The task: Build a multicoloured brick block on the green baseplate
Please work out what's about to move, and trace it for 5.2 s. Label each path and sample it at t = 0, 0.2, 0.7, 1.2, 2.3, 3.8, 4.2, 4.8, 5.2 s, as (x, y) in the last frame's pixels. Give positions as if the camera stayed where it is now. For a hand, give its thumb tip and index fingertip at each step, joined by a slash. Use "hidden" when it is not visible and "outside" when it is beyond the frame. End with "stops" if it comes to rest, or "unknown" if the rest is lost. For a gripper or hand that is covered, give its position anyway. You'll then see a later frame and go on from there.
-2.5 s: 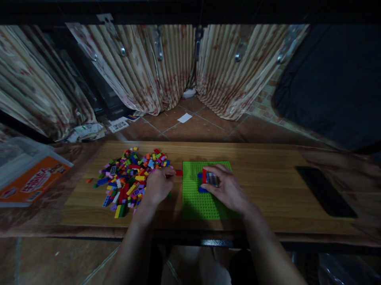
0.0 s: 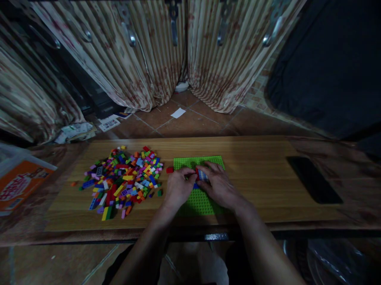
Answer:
left hand: (195, 175)/(198, 174) (195, 175)/(198, 175) (196, 177)/(198, 174) (195, 177)/(198, 174) (163, 170)/(170, 165) (162, 179)/(167, 169) (164, 180)/(172, 170) (118, 175)/(123, 163) (118, 171)/(125, 167)
right hand: (200, 181)/(197, 167) (200, 182)/(197, 167) (200, 181)/(196, 169) (200, 181)/(194, 170) (180, 177)/(179, 174) (200, 158)/(200, 155) (210, 157)/(209, 155) (203, 163)/(205, 161) unknown

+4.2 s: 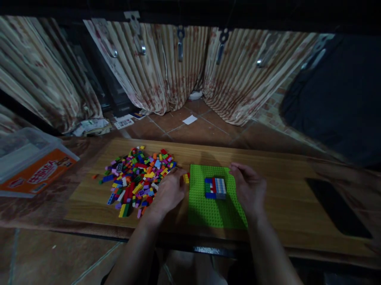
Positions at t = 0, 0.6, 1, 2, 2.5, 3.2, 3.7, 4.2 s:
yellow rectangular brick: (186, 179) (176, 180) stops
red brick: hidden hidden hidden (207, 179) (211, 185) stops
left hand: (181, 184)/(189, 175) (137, 173)/(143, 162) (138, 169)/(144, 166) (208, 184)/(211, 181) (207, 182)/(211, 183) (210, 185)/(213, 187) (211, 186)/(213, 185) (211, 185)/(212, 184)
right hand: (232, 168)/(230, 166) (223, 173)/(223, 171) unknown

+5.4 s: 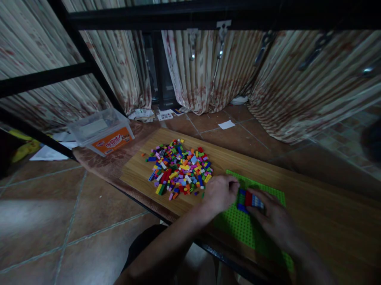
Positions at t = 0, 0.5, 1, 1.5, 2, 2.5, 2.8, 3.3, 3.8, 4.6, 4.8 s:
small yellow brick: hidden hidden hidden (240, 187) (250, 194) (244, 190) stops
left hand: (237, 184)/(241, 185) (172, 173)/(172, 170) (174, 170)/(174, 172) (237, 189)/(239, 186) (244, 193)/(257, 192) (234, 186)/(240, 184) (238, 190)/(243, 189) (239, 193)/(244, 187) stops
right hand: (250, 204)/(246, 191) (255, 198)/(254, 188) (258, 195)/(255, 187) (262, 193)/(256, 187) (250, 197)/(247, 189) (243, 196)/(244, 187) (245, 196)/(245, 187) (250, 193)/(244, 188) stops

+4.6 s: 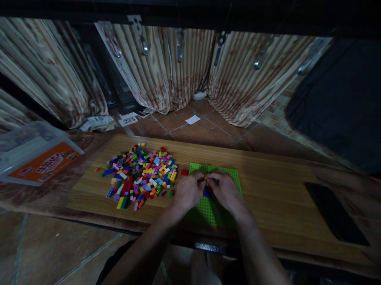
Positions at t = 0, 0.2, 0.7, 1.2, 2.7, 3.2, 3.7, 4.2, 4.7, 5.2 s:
left hand: (203, 182)/(205, 179) (203, 182)/(205, 178) (203, 183)/(205, 179) (203, 186)/(205, 180) (202, 194)/(204, 185) unknown

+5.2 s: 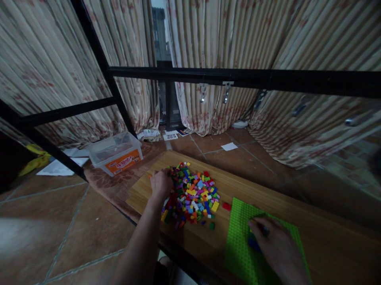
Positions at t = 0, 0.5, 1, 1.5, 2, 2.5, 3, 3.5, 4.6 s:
small light blue brick: hidden (237, 205) (252, 217) (255, 231) (255, 239) stops
left hand: (168, 178)/(171, 171) (239, 209)/(239, 204) (261, 226)/(255, 216) (259, 230)/(256, 222) (250, 230)/(251, 223) (251, 232)/(252, 222) (253, 232)/(253, 223) (253, 231)/(253, 227) (259, 241)/(255, 228)
right hand: (252, 223)/(252, 223) (269, 219)/(263, 217) (282, 225)/(272, 219) (256, 239)/(252, 222) (258, 247)/(252, 229) (261, 248)/(258, 237) (260, 246)/(260, 238) (259, 246)/(261, 238) (268, 252)/(262, 225)

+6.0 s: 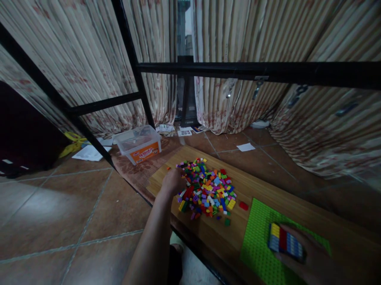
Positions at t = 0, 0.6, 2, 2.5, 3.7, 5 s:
thin white brick: hidden hidden (295, 251) (283, 243) (285, 246) hidden
left hand: (183, 182)/(185, 174) (186, 180)/(188, 179) (272, 225)/(272, 226) (275, 236)/(272, 227) (279, 239)/(272, 227) (201, 184)/(201, 182)
right hand: (280, 248)/(281, 228) (279, 247)/(280, 226) (299, 255)/(295, 252) (288, 247)/(290, 249) (296, 247)/(296, 249) (254, 215)/(255, 216)

